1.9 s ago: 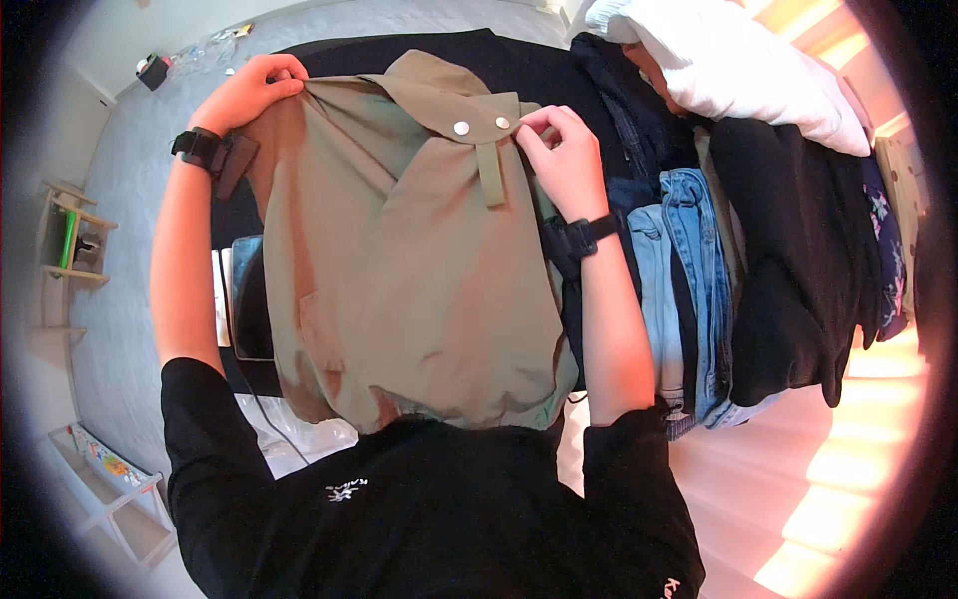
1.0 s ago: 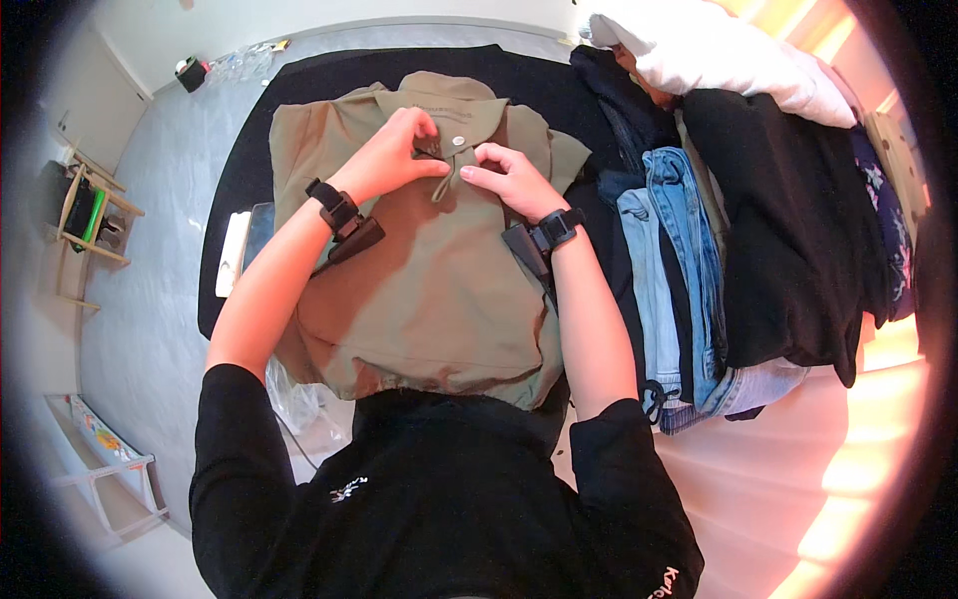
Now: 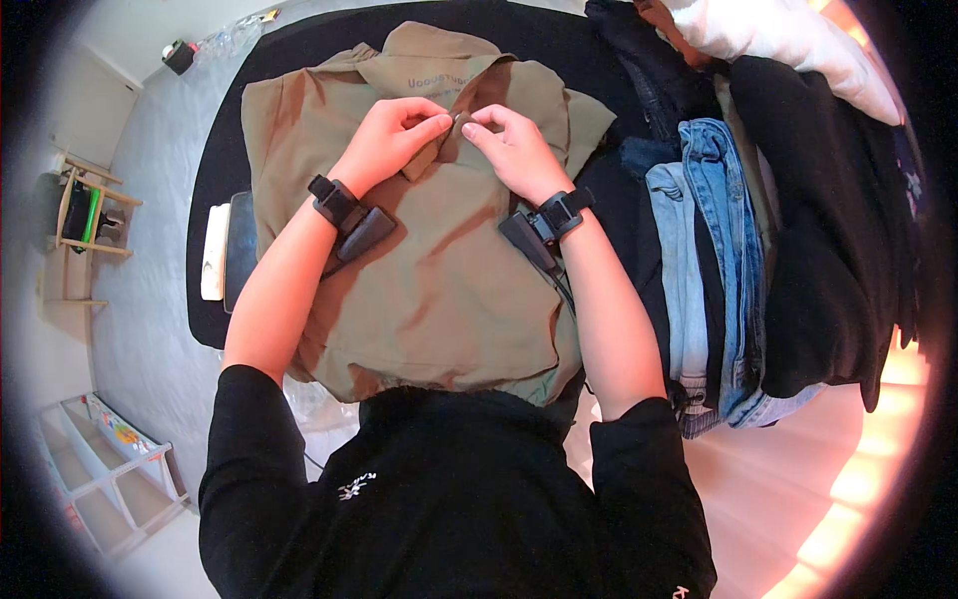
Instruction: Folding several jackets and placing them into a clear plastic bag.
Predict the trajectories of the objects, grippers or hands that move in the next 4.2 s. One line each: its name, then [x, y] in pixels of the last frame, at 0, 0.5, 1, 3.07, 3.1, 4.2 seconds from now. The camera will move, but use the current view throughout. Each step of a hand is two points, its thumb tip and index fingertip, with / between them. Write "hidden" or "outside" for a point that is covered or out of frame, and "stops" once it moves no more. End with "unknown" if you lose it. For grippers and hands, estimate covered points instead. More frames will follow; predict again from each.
olive green jacket: [431, 222] [430, 223] [434, 227] [420, 231] [417, 235] [428, 222]
left hand: [447, 123]/[446, 124] [446, 126]/[449, 128] [446, 126]/[450, 130] [373, 72]/[366, 65] [377, 73]/[370, 65] [379, 18]/[379, 6]
right hand: [465, 129]/[466, 130] [469, 129]/[468, 125] [471, 133]/[467, 135] [445, 195]/[453, 191] [440, 210]/[447, 203] [537, 34]/[531, 34]

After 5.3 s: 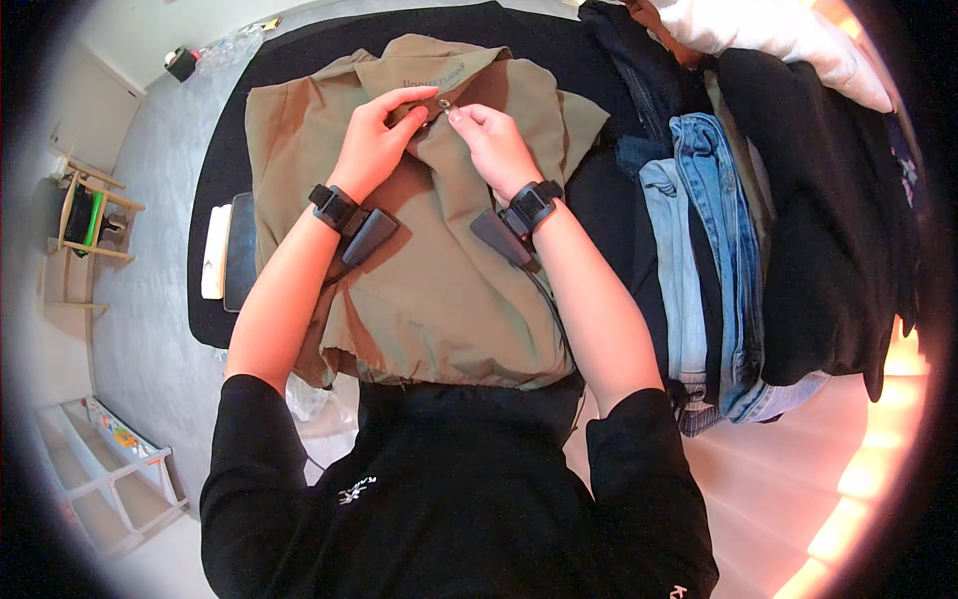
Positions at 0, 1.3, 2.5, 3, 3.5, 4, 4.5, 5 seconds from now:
left hand: [424, 113]/[436, 93] [424, 119]/[444, 105] [424, 112]/[431, 103] [425, 114]/[432, 103] [423, 111]/[432, 104] [428, 110]/[436, 102] [415, 129]/[446, 115] [423, 126]/[444, 113]
right hand: [454, 111]/[445, 124] [458, 113]/[450, 123] [447, 126]/[439, 116] [458, 125]/[442, 118] [462, 123]/[447, 119] [470, 120]/[454, 116] stops

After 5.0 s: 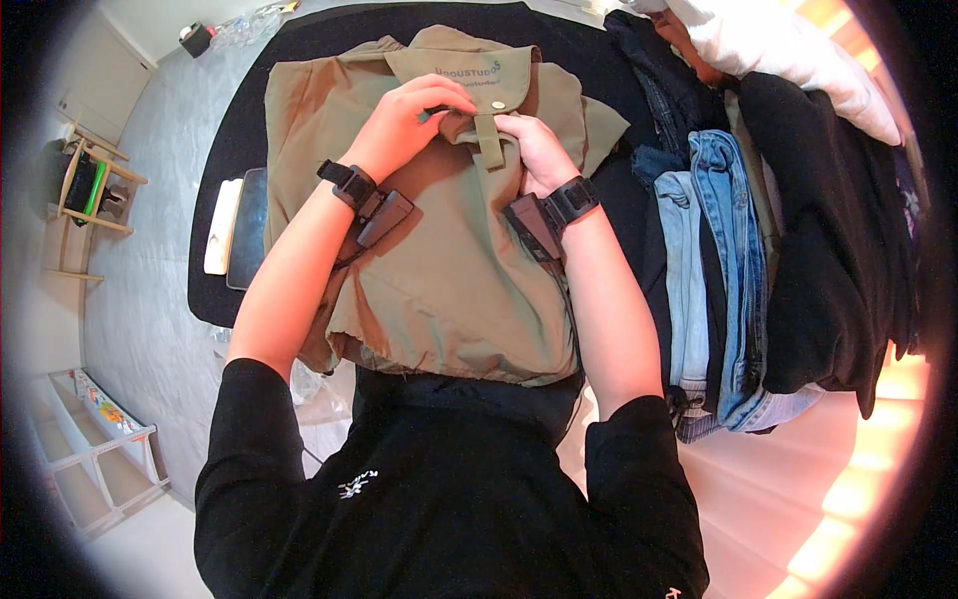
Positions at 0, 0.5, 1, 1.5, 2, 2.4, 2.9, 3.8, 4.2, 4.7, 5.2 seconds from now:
olive green jacket: [443, 210] [443, 208] [443, 209] [443, 208] [441, 212] [440, 210] [433, 212] [435, 209] [438, 206] [430, 229] [360, 191]
left hand: [446, 117]/[469, 105] [448, 116]/[470, 98] [453, 114]/[468, 101] [447, 124]/[473, 109] [446, 123]/[469, 112] [454, 118]/[470, 113] [463, 116]/[480, 117] [429, 122]/[452, 113] [421, 145]/[435, 132] [439, 109]/[437, 71] [127, 170]/[135, 148]
right hand: [492, 117]/[471, 114] [477, 117]/[465, 116] [483, 112]/[470, 112] [495, 112]/[477, 113] [507, 110]/[483, 118] [503, 113]/[476, 120] [500, 116]/[476, 114] [476, 115]/[455, 120] [565, 114]/[587, 113] [466, 99]/[442, 97] [494, 117]/[520, 69]

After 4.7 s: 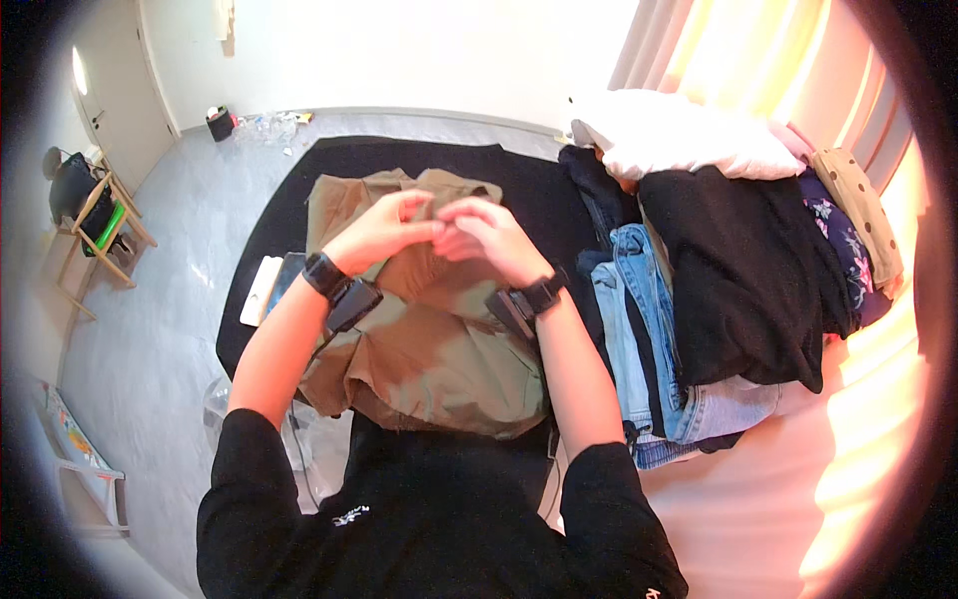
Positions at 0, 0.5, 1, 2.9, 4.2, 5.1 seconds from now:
olive green jacket: [427, 311] [371, 287] [367, 301] [429, 243] [432, 290] [411, 292]
left hand: [438, 226]/[437, 199] [189, 214]/[200, 200] [365, 189]/[358, 164] [409, 35]/[400, 23] [330, 169]/[323, 163] [318, 237]/[312, 226]
right hand: [456, 220]/[441, 218] [474, 237]/[494, 200] [465, 241]/[471, 218] [507, 90]/[525, 85] [541, 181]/[544, 181] [521, 289]/[527, 283]

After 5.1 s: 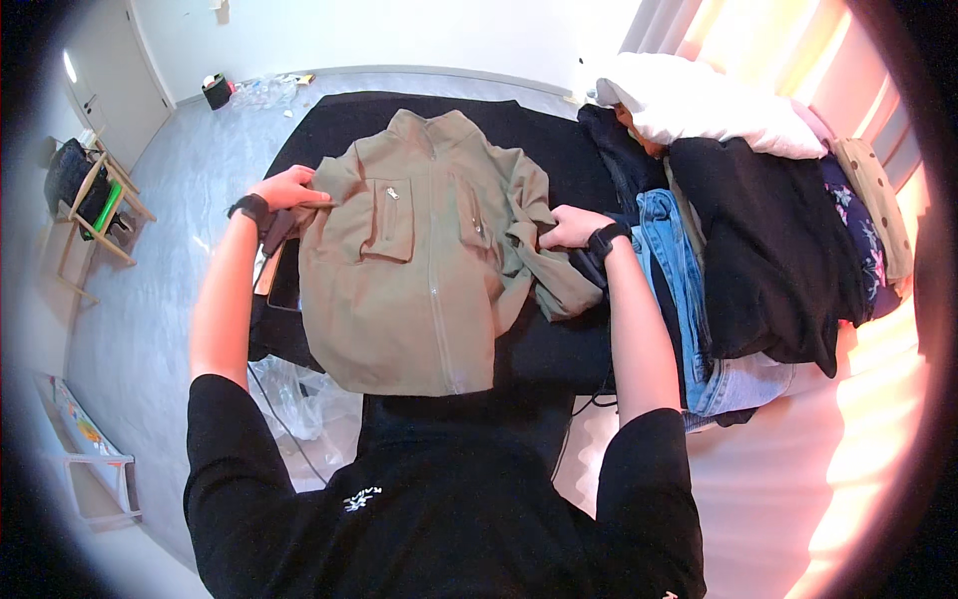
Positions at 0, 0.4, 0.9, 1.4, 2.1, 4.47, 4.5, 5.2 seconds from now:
olive green jacket: [425, 252] [425, 250] [416, 250] [424, 251] [432, 272] [432, 265] stops
left hand: [326, 198]/[319, 187] [277, 134]/[260, 138] [282, 234]/[278, 222] [362, 361]/[384, 327] [349, 347]/[358, 333] [389, 201]/[386, 196] [391, 205]/[389, 200] [387, 180]/[388, 186]
right hand: [540, 248]/[545, 242] [611, 144]/[601, 133] [540, 241]/[548, 236] [515, 271]/[518, 262] [561, 342]/[578, 301] [550, 259]/[548, 220] [538, 251]/[535, 212] [380, 226]/[392, 208]

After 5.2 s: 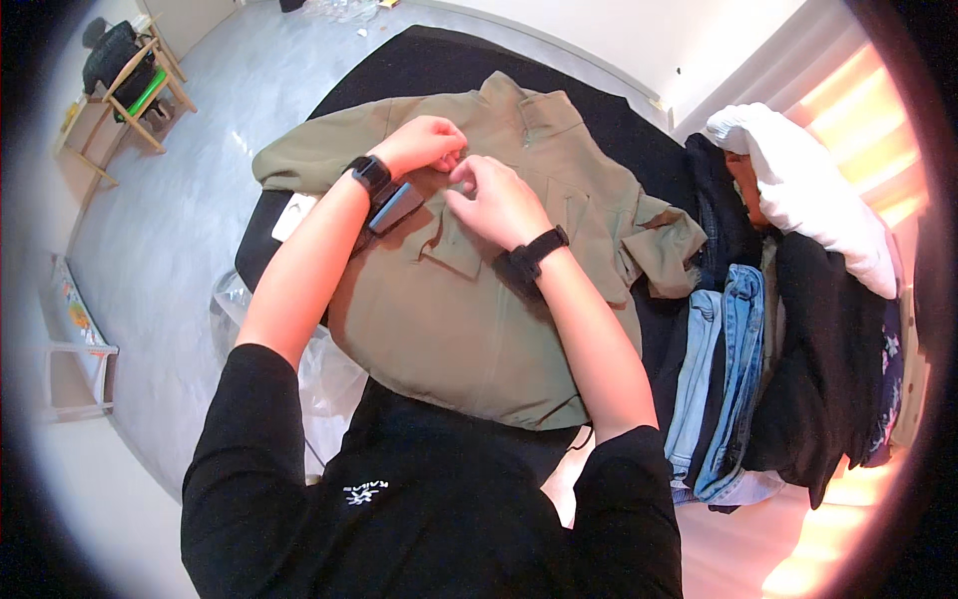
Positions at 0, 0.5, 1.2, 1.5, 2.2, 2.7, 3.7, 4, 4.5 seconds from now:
left hand: [465, 141]/[464, 148] [451, 114]/[450, 117] [452, 141]/[459, 144] [457, 153]/[460, 149] [456, 168]/[462, 158] [455, 169]/[461, 159] [454, 171]/[461, 165] [451, 168]/[463, 163] [458, 159]/[461, 158]
right hand: [447, 197]/[466, 179] [381, 198]/[406, 183] [455, 196]/[451, 183] [470, 184]/[477, 183] [478, 165]/[481, 160] [471, 178]/[472, 178] [469, 175]/[472, 172] [465, 175]/[470, 172] [459, 216]/[464, 215]

